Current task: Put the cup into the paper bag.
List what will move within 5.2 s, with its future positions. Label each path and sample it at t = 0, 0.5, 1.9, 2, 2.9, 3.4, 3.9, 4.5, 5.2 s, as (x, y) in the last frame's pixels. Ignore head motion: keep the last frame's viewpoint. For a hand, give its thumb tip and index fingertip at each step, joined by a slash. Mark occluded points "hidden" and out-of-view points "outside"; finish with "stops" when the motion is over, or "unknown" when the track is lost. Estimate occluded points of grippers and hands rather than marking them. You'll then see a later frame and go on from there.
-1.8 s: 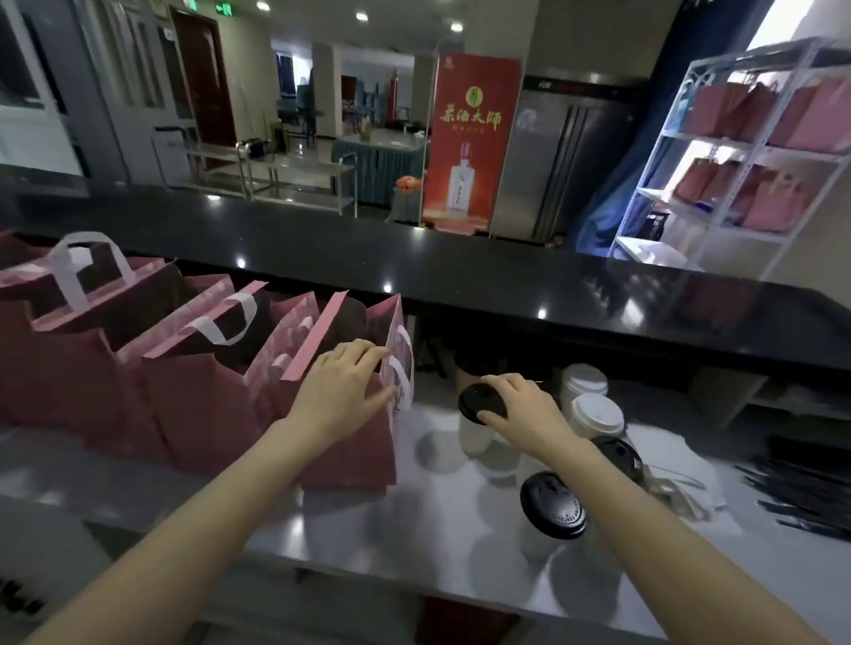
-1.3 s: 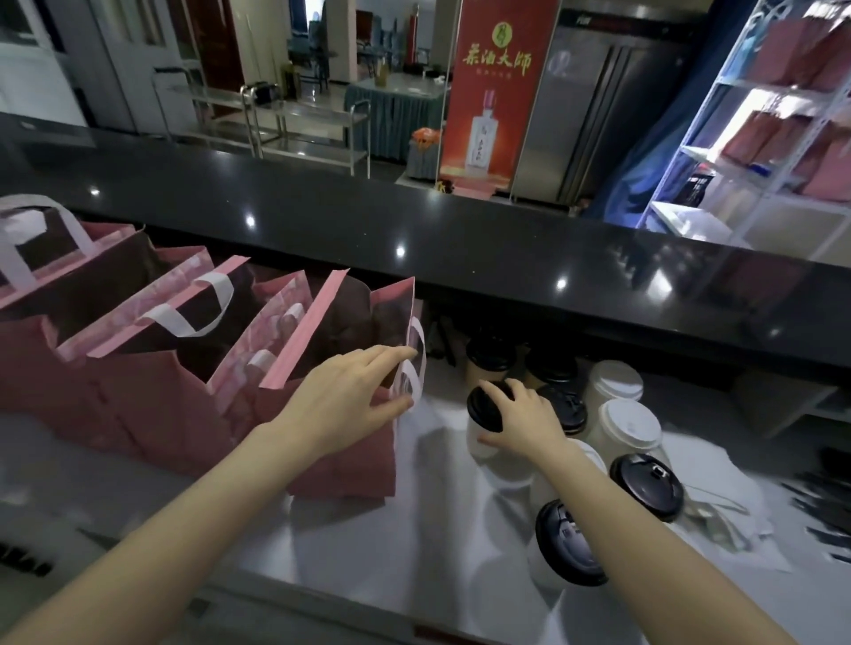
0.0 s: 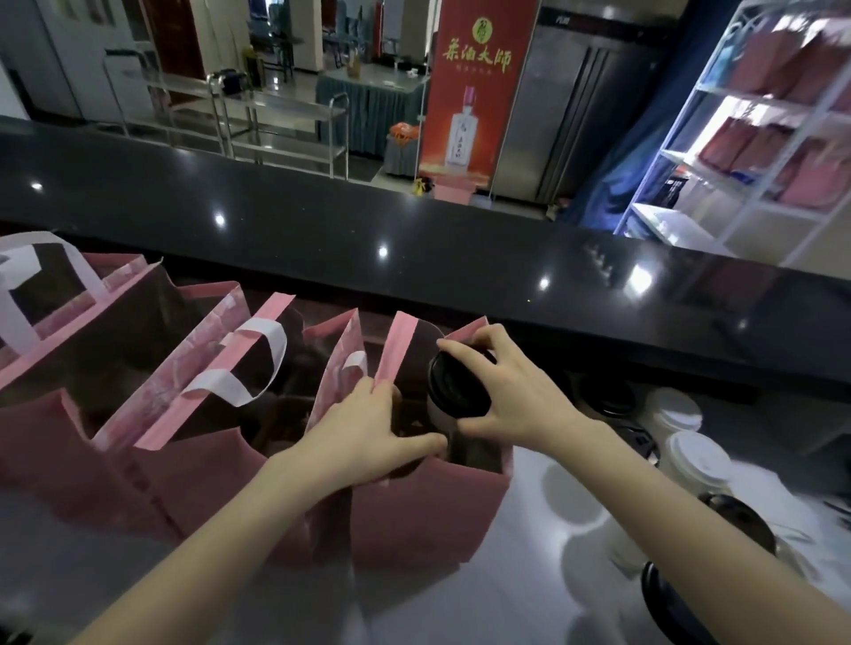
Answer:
pink paper bag with white handles: (429, 472) (472, 439) (469, 421) (461, 418) (469, 439) (444, 444) (444, 438) (432, 437) (427, 439)
white cup with black lid: (456, 390) (475, 416) (426, 448) (433, 451) (433, 451) (433, 451) (433, 451) (433, 451) hidden
white cup with white lid: (626, 547) (626, 547) (626, 547) (626, 547) (684, 480) (506, 396) (445, 395) (440, 394) (455, 395)
left hand: (447, 441)/(405, 389) (466, 480)/(469, 334) (442, 484)/(442, 332) (455, 474)/(439, 322) (497, 483)/(460, 330) (475, 479)/(434, 331) (454, 467)/(424, 326) (430, 449)/(409, 323) (439, 387)/(411, 310)
right hand: (452, 422)/(442, 337) (485, 457)/(484, 370) (442, 453)/(426, 390) (480, 427)/(471, 395) (671, 499)/(665, 424) (496, 420)/(480, 342) (449, 417)/(429, 360) (458, 416)/(425, 367) (480, 364)/(475, 350)

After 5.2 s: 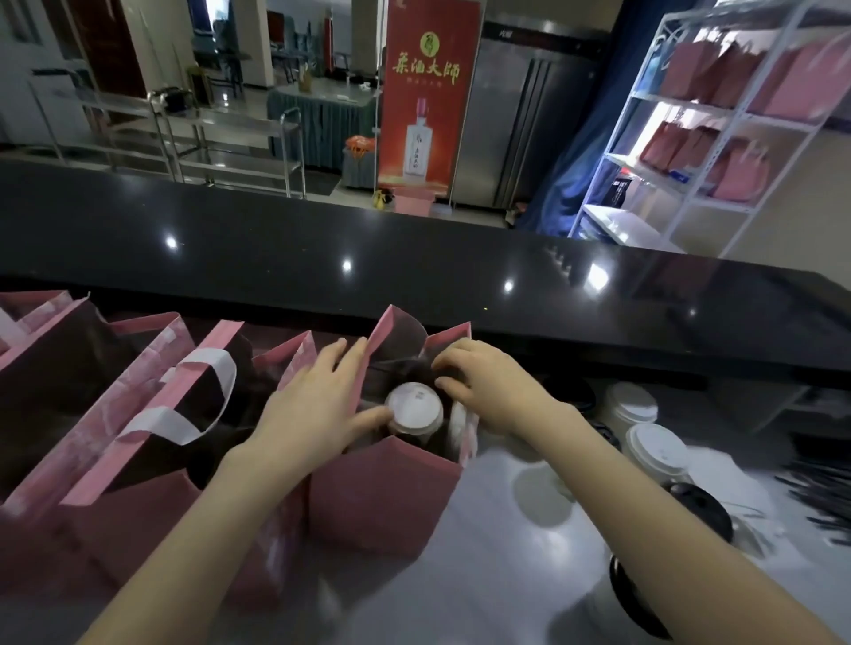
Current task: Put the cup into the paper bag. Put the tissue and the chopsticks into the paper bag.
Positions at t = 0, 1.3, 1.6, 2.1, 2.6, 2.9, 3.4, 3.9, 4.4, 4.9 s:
pink paper bag with white handles: (392, 459) (537, 436) (537, 436) (537, 436) (537, 436) (537, 436) (537, 436) (373, 463) (380, 459) (379, 441)
white tissue: (725, 481) (725, 481) (720, 473) (707, 471) (760, 452) (765, 420) (546, 372) (406, 394) (410, 417) (405, 420)
left hand: (394, 407)/(361, 330) (758, 501)/(751, 480) (741, 517)/(727, 483) (727, 505)/(720, 488) (763, 433)/(781, 427) (770, 402)/(783, 399) (515, 363)/(518, 360) (379, 424)/(367, 368) (393, 405)/(370, 345) (699, 384)/(698, 371)
right hand: (436, 379)/(431, 365) (815, 522)/(802, 500) (768, 507)/(749, 485) (763, 492)/(744, 489) (801, 444)/(804, 442) (800, 394)/(804, 393) (579, 344)/(574, 335) (408, 346)/(396, 354) (412, 364)/(395, 369) (702, 383)/(684, 379)

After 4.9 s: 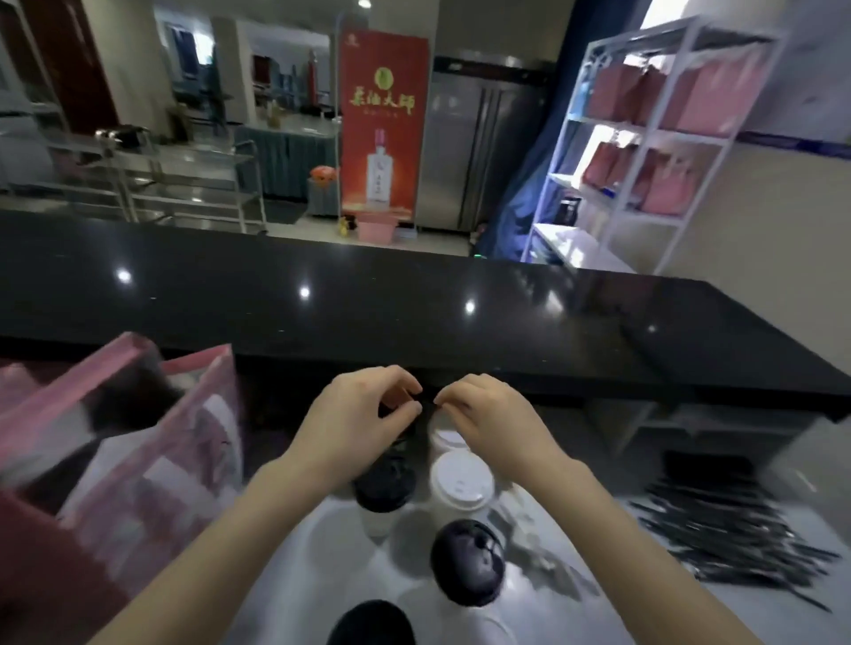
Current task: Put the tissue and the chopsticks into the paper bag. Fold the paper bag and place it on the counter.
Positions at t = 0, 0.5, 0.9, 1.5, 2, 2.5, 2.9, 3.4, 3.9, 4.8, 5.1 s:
pink paper bag with white handles: (120, 479) (120, 479) (120, 479) (120, 479) (120, 479) (120, 479) (124, 507) (137, 508) (148, 511) (217, 504) (227, 496)
black wrapped chopsticks: hidden hidden (703, 546) (713, 520) (575, 447) (51, 483) (15, 442) (45, 447) (38, 454) hidden hidden
left hand: (417, 406)/(420, 390) (703, 518)/(695, 506) (686, 543)/(682, 528) (697, 513)/(691, 511) (547, 448)/(551, 436) (51, 487)/(58, 463) outside outside/(2, 409) outside outside (0, 465)/(17, 441)
right hand: (448, 403)/(437, 399) (743, 523)/(731, 505) (728, 557)/(716, 535) (741, 542)/(727, 522) (592, 454)/(578, 431) (155, 461)/(129, 443) (95, 395)/(77, 390) (132, 403)/(110, 420) (94, 373)/(66, 345) (160, 360)/(174, 359) (224, 389)/(222, 390)

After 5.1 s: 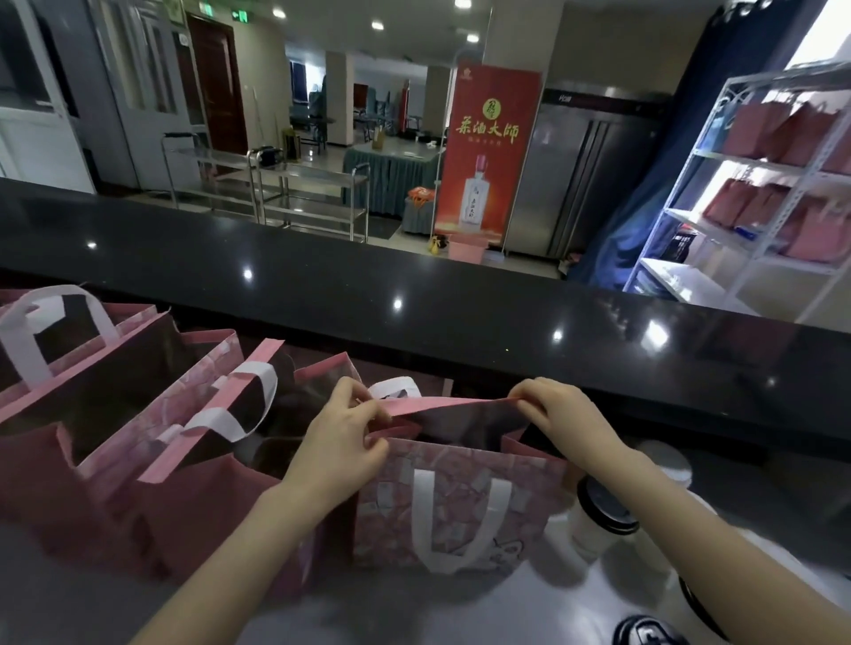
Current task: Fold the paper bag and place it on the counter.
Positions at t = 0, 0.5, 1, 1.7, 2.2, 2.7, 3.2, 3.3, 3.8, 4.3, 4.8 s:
pink paper bag with white handles: (452, 492) (446, 488) (444, 497) (437, 500) (443, 511) (445, 506) (449, 509) (449, 509) (442, 519) (422, 521) (436, 441)
left hand: (381, 438)/(387, 420) (416, 444)/(424, 408) (417, 436)/(419, 394) (396, 454)/(401, 447) (444, 452)/(451, 444) (409, 450)/(419, 443) (390, 453)/(402, 447) (390, 462)/(399, 456) (476, 560)/(472, 535) (447, 544)/(431, 500) (556, 558)/(516, 445)
right hand: (516, 401)/(509, 401) (544, 412)/(533, 407) (552, 462)/(528, 440) (526, 466)/(528, 457) (459, 446)/(453, 441) (518, 463)/(517, 456) (555, 466)/(548, 464) (551, 457)/(542, 444) (500, 527)/(508, 474) (485, 546)/(497, 487) (600, 508)/(586, 437)

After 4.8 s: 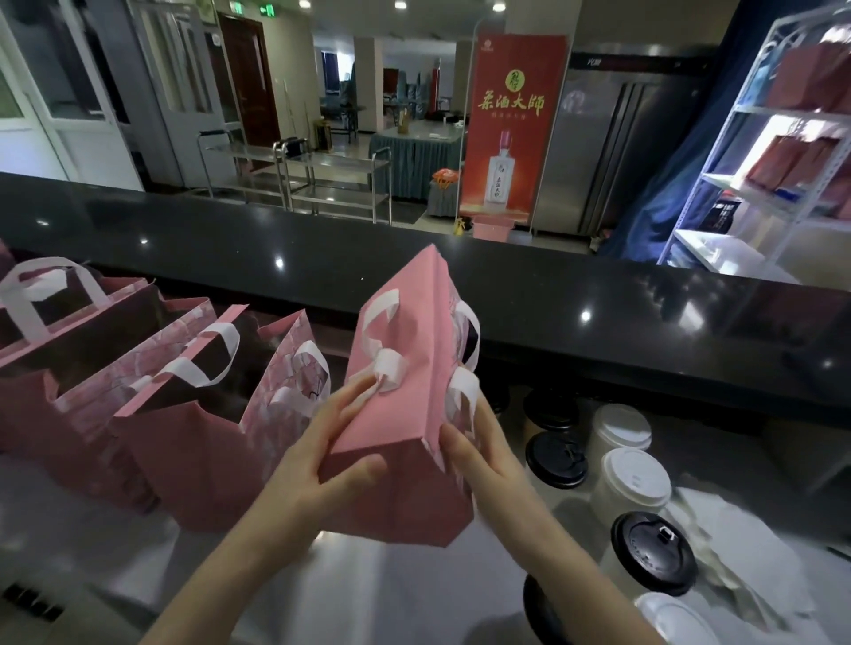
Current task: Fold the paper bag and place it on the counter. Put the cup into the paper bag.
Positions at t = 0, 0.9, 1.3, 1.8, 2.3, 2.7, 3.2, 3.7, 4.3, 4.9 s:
pink paper bag with white handles: (406, 406) (612, 268) (628, 270) (753, 279) (786, 268) (734, 278) stops
pink paper bag with white handles: (226, 419) (226, 419) (226, 419) (226, 419) (226, 419) (226, 419) (236, 433) (245, 433) (370, 453) (366, 452)
left hand: (386, 468)/(379, 377) (599, 302)/(596, 239) (614, 339)/(599, 278) (734, 344)/(709, 288) (747, 339)/(719, 274) (575, 348)/(568, 299) (252, 376)/(256, 355) (192, 383)/(203, 346) (304, 386)/(326, 379) (362, 402)/(361, 386)
right hand: (439, 430)/(445, 371) (606, 303)/(650, 237) (642, 349)/(685, 292) (766, 355)/(825, 301) (788, 334)/outside (593, 329)/(607, 291) (279, 378)/(286, 347) (292, 400)/(283, 378) (431, 433)/(427, 403) (440, 449)/(440, 407)

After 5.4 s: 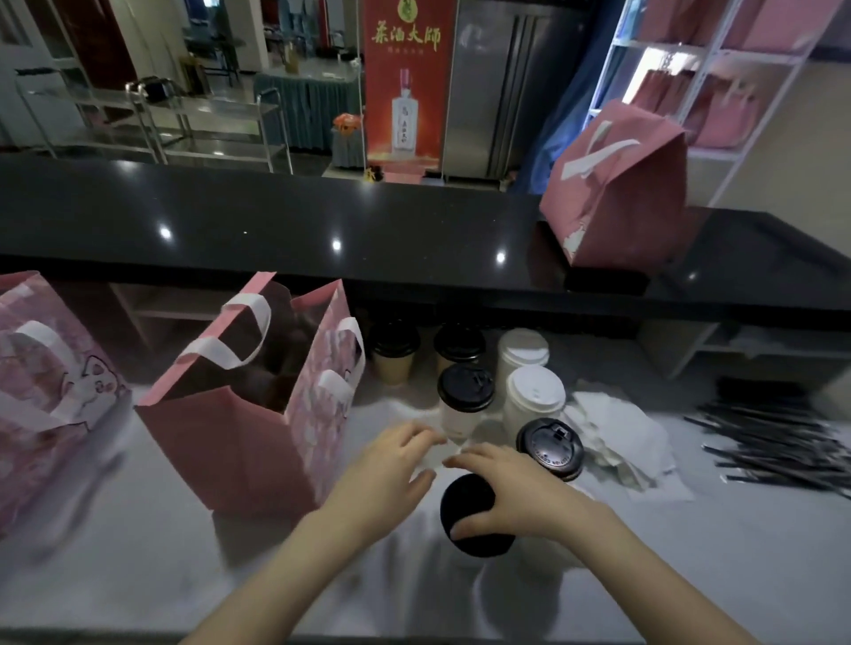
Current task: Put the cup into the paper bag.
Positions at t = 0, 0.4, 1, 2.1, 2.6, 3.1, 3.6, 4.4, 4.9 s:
pink paper bag with white handles: (259, 406) (259, 406) (266, 420) (230, 381) (235, 375) (218, 360) (216, 351) (234, 376) (236, 380)
white cup with black lid: (475, 521) (471, 507) (257, 296) (202, 412) (205, 425) (216, 397) (215, 388) (216, 401) (216, 401)
brown cup with black lid: (395, 351) (395, 351) (395, 351) (395, 351) (395, 351) (395, 351) (395, 351) (386, 349) (377, 362)
left hand: (435, 463)/(447, 431) (413, 481)/(422, 449) (234, 389)/(213, 380) (160, 393)/(145, 294) (151, 401)/(135, 292) (142, 391)/(122, 274) (147, 371)/(122, 265) (195, 376)/(148, 291) (192, 396)/(154, 301)
right hand: (451, 531)/(442, 456) (471, 552)/(444, 450) (265, 334)/(255, 232) (214, 433)/(182, 377) (228, 442)/(188, 394) (230, 410)/(195, 372) (226, 414)/(199, 358) (376, 348)/(380, 312) (359, 373)/(368, 326)

